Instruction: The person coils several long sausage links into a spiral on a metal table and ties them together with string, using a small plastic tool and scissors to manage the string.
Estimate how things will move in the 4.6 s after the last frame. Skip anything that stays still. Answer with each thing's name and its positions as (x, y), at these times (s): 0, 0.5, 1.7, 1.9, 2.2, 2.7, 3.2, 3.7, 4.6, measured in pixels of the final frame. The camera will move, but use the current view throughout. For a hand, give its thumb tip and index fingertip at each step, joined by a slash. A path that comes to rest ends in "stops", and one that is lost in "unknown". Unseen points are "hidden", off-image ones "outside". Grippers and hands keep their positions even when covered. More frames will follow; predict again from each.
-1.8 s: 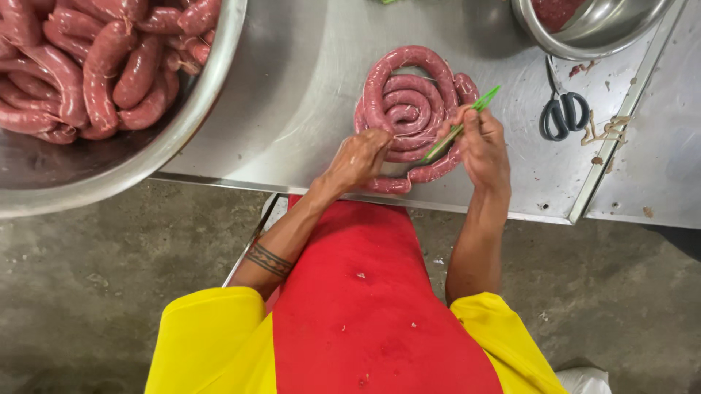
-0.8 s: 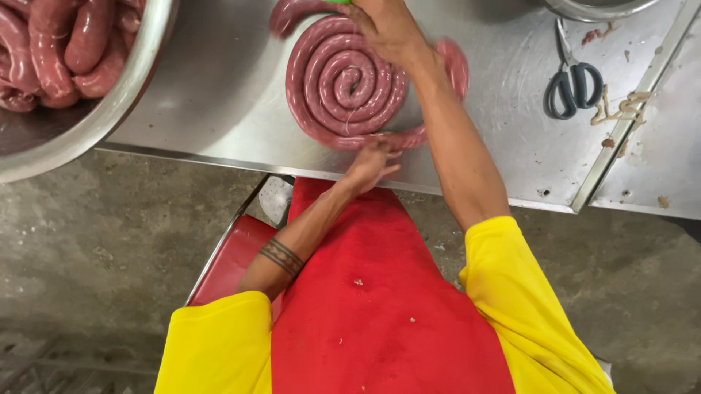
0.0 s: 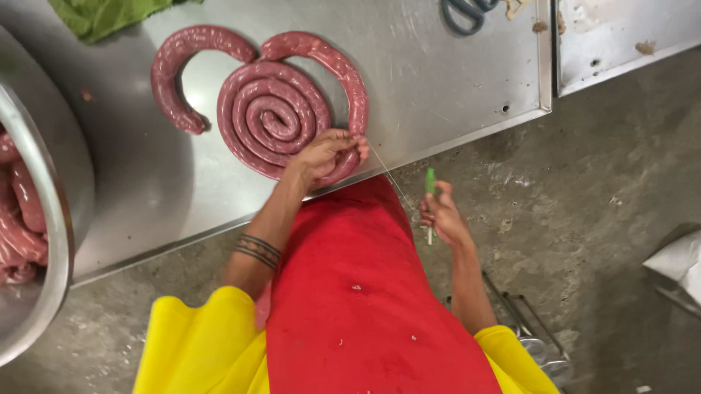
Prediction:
green plastic netting needle with string: (430, 204) (352, 109) (481, 118) (429, 170) (354, 121) (523, 106) (353, 122) (402, 132) (581, 29)
left hand: (358, 142)/(363, 147) (344, 122)/(347, 117) (348, 124)/(351, 127) (343, 116)/(344, 117) (335, 118)/(337, 120) (354, 128)/(355, 128) (334, 128)/(334, 121) (339, 120)/(343, 127) (333, 149)/(334, 151)
right hand: (428, 193)/(432, 183) (349, 124)/(342, 113) (492, 101)/(478, 106) (431, 153)/(427, 147) (355, 128)/(340, 114) (536, 90)/(517, 101) (347, 121)/(331, 112) (394, 124)/(391, 115) outside/(624, 12)

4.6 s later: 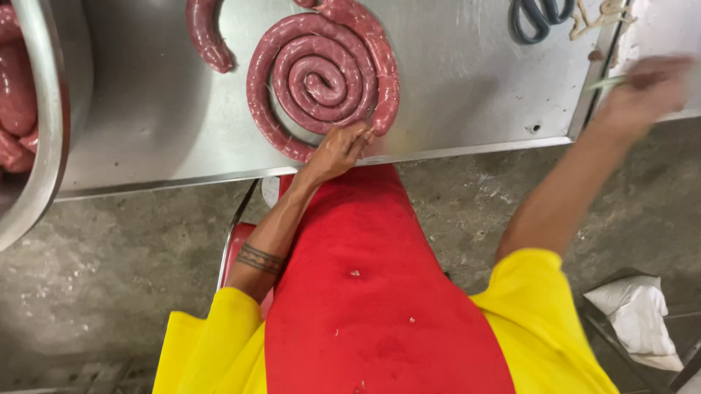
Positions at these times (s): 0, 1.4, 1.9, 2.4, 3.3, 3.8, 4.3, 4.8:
long coiled pink sausage: (312, 79) (369, 86) (364, 96) (371, 98) (377, 100) (367, 102) (358, 105) (360, 104)
green plastic netting needle with string: (630, 78) (373, 45) (421, 197) (342, 124) (551, 96) (331, 126) (476, 141) (327, 134)
left hand: (368, 138)/(368, 140) (319, 131)/(334, 143) (313, 129)/(318, 131) (316, 137)/(323, 141) (341, 136)/(344, 137) (307, 142)/(306, 140) (298, 128)/(307, 131) (291, 140)/(293, 137)
right hand: (690, 56)/(676, 72) (380, 22)/(367, 18) (417, 193)/(407, 174) (352, 138)/(351, 125) (528, 94)/(529, 84) (333, 141)/(322, 127) (457, 164)/(445, 142) (324, 152)/(318, 137)

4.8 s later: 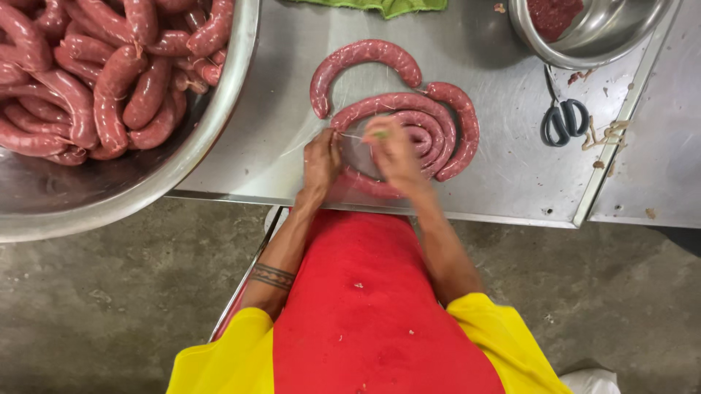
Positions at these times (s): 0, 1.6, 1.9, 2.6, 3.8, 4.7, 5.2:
long coiled pink sausage: (403, 118) (385, 118) (394, 94) (394, 98) (435, 100) (434, 99) (417, 95)
green plastic netting needle with string: (381, 135) (450, 69) (482, 135) (553, 277) (500, 170) (501, 158) (458, 207)
left hand: (333, 138)/(334, 136) (361, 167)/(369, 168) (413, 156)/(415, 149) (442, 180)/(436, 188) (479, 153)/(475, 156) (481, 155)/(477, 155) (459, 171)/(459, 170)
right hand: (376, 150)/(372, 136) (443, 79)/(444, 71) unknown

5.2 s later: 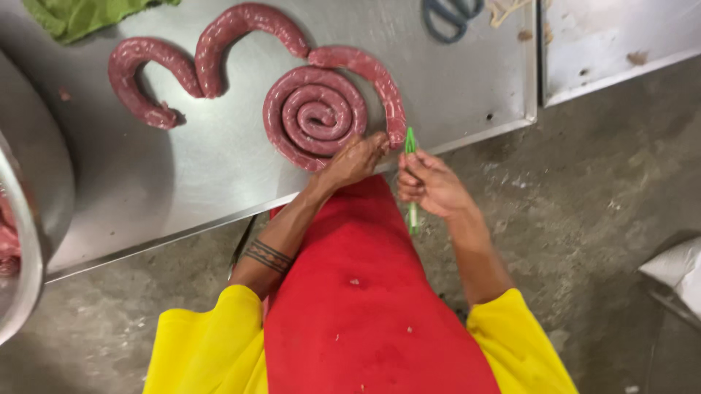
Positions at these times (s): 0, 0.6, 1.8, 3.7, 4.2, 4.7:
long coiled pink sausage: (298, 96) (309, 92) (308, 95) (307, 95) (295, 101) (259, 118)
green plastic netting needle with string: (412, 178) (396, 125) (384, 167) (434, 133) (272, 143) (265, 132)
left hand: (383, 148)/(385, 145) (301, 110)/(295, 121) (278, 143)/(284, 144) (263, 133)/(267, 129) (258, 157)/(260, 152) (220, 178)/(231, 170)
right hand: (522, 120)/(506, 114) (382, 110)/(397, 100) (382, 173)/(368, 149) (433, 140)/(422, 131) (276, 154)/(273, 145) (280, 149)/(264, 137)

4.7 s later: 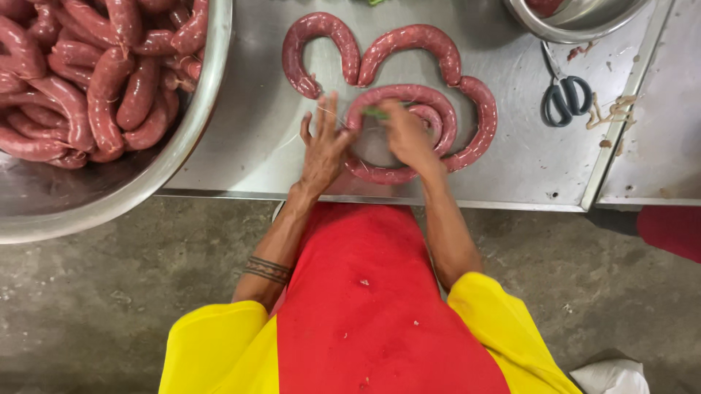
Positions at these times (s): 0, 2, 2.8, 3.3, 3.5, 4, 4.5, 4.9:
long coiled pink sausage: (399, 96) (418, 73) (422, 103) (412, 95) (407, 91) (424, 99) (408, 100) (434, 102)
green plastic netting needle with string: (383, 111) hidden (482, 204) (638, 250) (509, 228) (574, 189) (496, 230) (513, 157)
left hand: (332, 133)/(341, 130) (425, 138)/(435, 132) (470, 161)/(470, 164) (464, 158)/(469, 158) (458, 153)/(462, 154) (483, 162)/(482, 165) (464, 151)/(465, 153) (491, 152)/(493, 152)

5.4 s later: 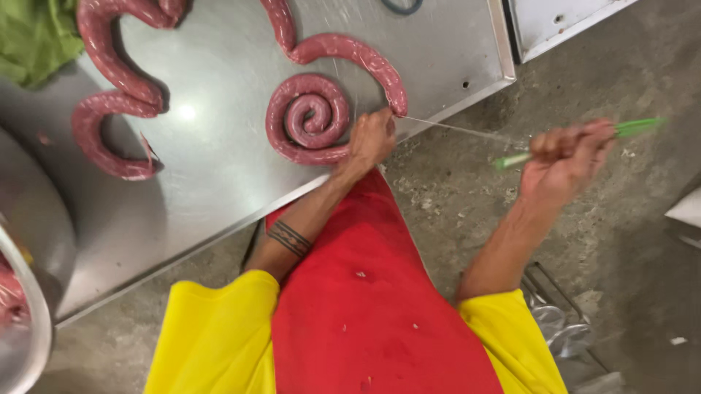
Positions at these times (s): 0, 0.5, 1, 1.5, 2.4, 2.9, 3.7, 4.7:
long coiled pink sausage: (290, 94) (287, 105) (290, 105) (318, 89) (286, 101) (269, 109) (278, 117) (257, 119)
green plastic netting needle with string: (576, 143) (383, 126) (433, 164) (424, 131) (236, 169) (361, 149) (416, 185) (360, 167)
left hand: (383, 123)/(388, 118) (369, 115)/(371, 115) (363, 145)/(369, 142) (315, 95)/(297, 85) (257, 171)/(269, 170) (243, 162)/(254, 161) (265, 151)/(275, 157) (238, 164)/(245, 165)
right hand: (575, 141)/(560, 131) (380, 128)/(369, 118) (594, 77)/(582, 80) (417, 108)/(427, 98) (235, 173)/(229, 169) (368, 155)/(351, 137) (409, 197)/(418, 200) (375, 176)/(362, 166)

